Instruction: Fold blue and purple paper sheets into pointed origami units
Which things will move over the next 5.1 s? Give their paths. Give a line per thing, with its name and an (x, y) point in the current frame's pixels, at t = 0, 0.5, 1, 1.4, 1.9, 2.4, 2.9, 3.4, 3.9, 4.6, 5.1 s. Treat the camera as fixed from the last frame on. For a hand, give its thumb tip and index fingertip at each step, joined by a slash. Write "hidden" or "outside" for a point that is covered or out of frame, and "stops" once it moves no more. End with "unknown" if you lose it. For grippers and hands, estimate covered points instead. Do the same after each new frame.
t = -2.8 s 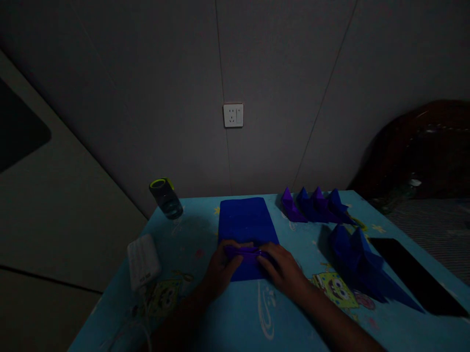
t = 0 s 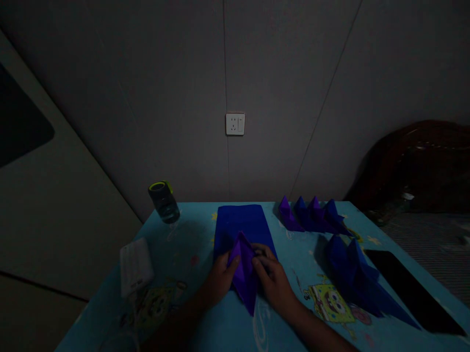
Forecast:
purple origami paper boat: (245, 271) (235, 261) (241, 256) (316, 268) (325, 264) (319, 257) stops
blue folding paper sheet: (244, 229) (244, 229) (244, 229) (244, 229) (244, 229) (244, 229) (244, 229) (241, 243) (241, 254) (248, 267) (250, 260)
left hand: (242, 256)/(244, 251) (233, 249)/(235, 243) (235, 252)/(233, 237) (240, 259)/(244, 251) (234, 254)/(238, 253) (235, 255)/(239, 253) (222, 250)/(223, 241) (221, 243)/(220, 231) (221, 241)/(223, 233) (212, 258)/(224, 263) (221, 239)/(224, 232)
right hand: (254, 257)/(245, 265) (244, 280)/(242, 260) (249, 298)/(243, 290) (326, 311)/(319, 298) (335, 298)/(331, 289) (425, 301)/(444, 293) (320, 291)/(310, 273) (258, 254)/(255, 244) (267, 249)/(268, 231) (278, 238)/(276, 226) (273, 243)/(273, 234)

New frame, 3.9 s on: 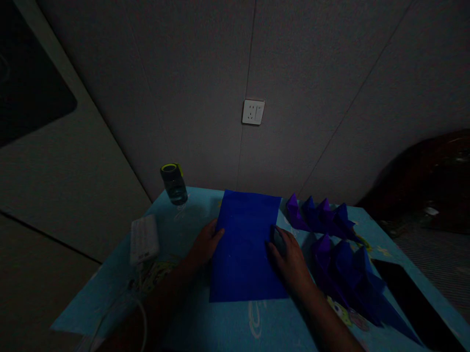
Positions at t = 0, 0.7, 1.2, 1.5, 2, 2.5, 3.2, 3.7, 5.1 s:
blue folding paper sheet: (248, 244) (256, 256) (256, 250) (254, 247) (255, 250) (249, 255) (251, 255) (250, 256) (253, 250)
left hand: (226, 229)/(228, 221) (217, 244)/(228, 250) (228, 227)/(230, 220) (234, 235)/(233, 223) (237, 253)/(251, 241) (241, 259)/(249, 248) (243, 272)/(250, 260) (237, 255)/(245, 251) (238, 244)/(241, 233)
right hand: (271, 243)/(274, 226) (284, 234)/(283, 223) (278, 238)/(279, 230) (275, 240)/(276, 236) (268, 250)/(264, 242) (255, 261)/(250, 247) (257, 270)/(250, 261) (262, 255)/(260, 252) (274, 245)/(268, 244)

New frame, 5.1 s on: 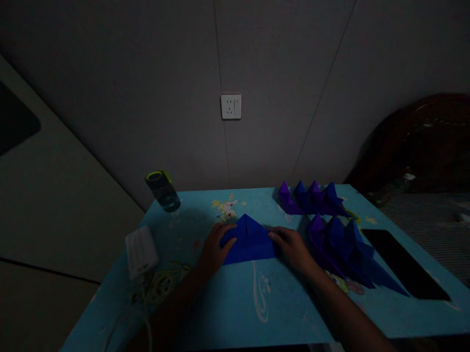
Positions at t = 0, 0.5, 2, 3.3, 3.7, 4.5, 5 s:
blue folding paper sheet: (248, 242) (253, 225) (249, 225) (253, 218) (249, 215) (246, 214) (247, 218)
left hand: (235, 238)/(237, 228) (227, 228)/(223, 217) (221, 227)/(222, 224) (221, 228)/(220, 223) (220, 224)/(214, 220) (218, 227)/(217, 219) (227, 237)/(231, 226)
right hand: (269, 233)/(264, 233) (279, 224)/(275, 226) (275, 228)/(273, 227) (279, 225)/(277, 223) (278, 225)/(285, 212) (275, 230)/(274, 221) (273, 232)/(269, 230)

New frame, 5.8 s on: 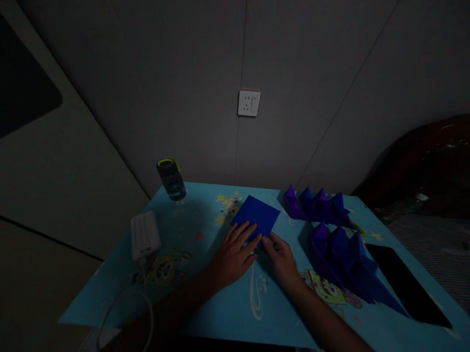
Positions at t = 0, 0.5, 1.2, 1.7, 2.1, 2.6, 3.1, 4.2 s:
blue folding paper sheet: (256, 218) (248, 225) (249, 240) (254, 240) (255, 245) (254, 240) (255, 235) (262, 250)
left hand: (254, 254)/(262, 236) (236, 228)/(238, 221) (238, 237)/(243, 233) (245, 243)/(250, 239) (244, 239)/(247, 228) (249, 251)/(249, 227) (248, 248)/(248, 223) (253, 259)/(250, 268)
right hand: (265, 237)/(255, 231) (261, 240)/(258, 226) (263, 259)/(258, 241) (269, 240)/(266, 241) (269, 236)/(270, 236) (271, 236)/(267, 232) (270, 240)/(268, 230) (277, 236)/(278, 242)

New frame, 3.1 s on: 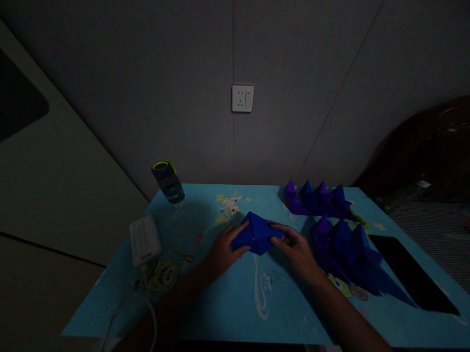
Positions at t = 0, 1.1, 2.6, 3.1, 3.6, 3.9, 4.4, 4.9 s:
blue folding paper sheet: (256, 234) (264, 248) (256, 251) (255, 250) (259, 241) (257, 239) (256, 252) (255, 265)
left hand: (249, 247)/(248, 221) (255, 258)/(253, 268) (251, 252)/(250, 243) (252, 251)/(246, 242) (256, 260)/(255, 229) (251, 250)/(252, 230) (251, 250)/(250, 246) (256, 260)/(254, 259)
right hand: (271, 238)/(269, 228) (278, 234)/(280, 240) (262, 255)/(253, 242) (261, 253)/(259, 243) (266, 240)/(266, 228) (266, 245)/(259, 231) (259, 252)/(265, 260) (259, 261)/(263, 271)

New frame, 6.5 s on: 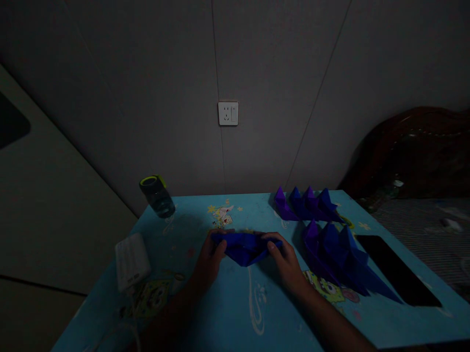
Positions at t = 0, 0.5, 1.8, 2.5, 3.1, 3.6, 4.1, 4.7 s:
blue folding paper sheet: (245, 247) (243, 244) (243, 258) (236, 246) (230, 241) (233, 239) (240, 261) (243, 265)
left hand: (225, 240)/(224, 235) (216, 234)/(214, 233) (242, 259)/(239, 265) (230, 243)/(232, 245) (222, 237)/(225, 235) (228, 242)/(225, 228) (235, 251)/(240, 240) (241, 254)/(244, 244)
right hand: (268, 241)/(261, 240) (268, 244)/(260, 245) (251, 260)/(254, 262) (251, 255)/(246, 267) (250, 259)/(243, 275) (241, 275)/(240, 270) (248, 256)/(252, 268) (249, 256)/(248, 246)

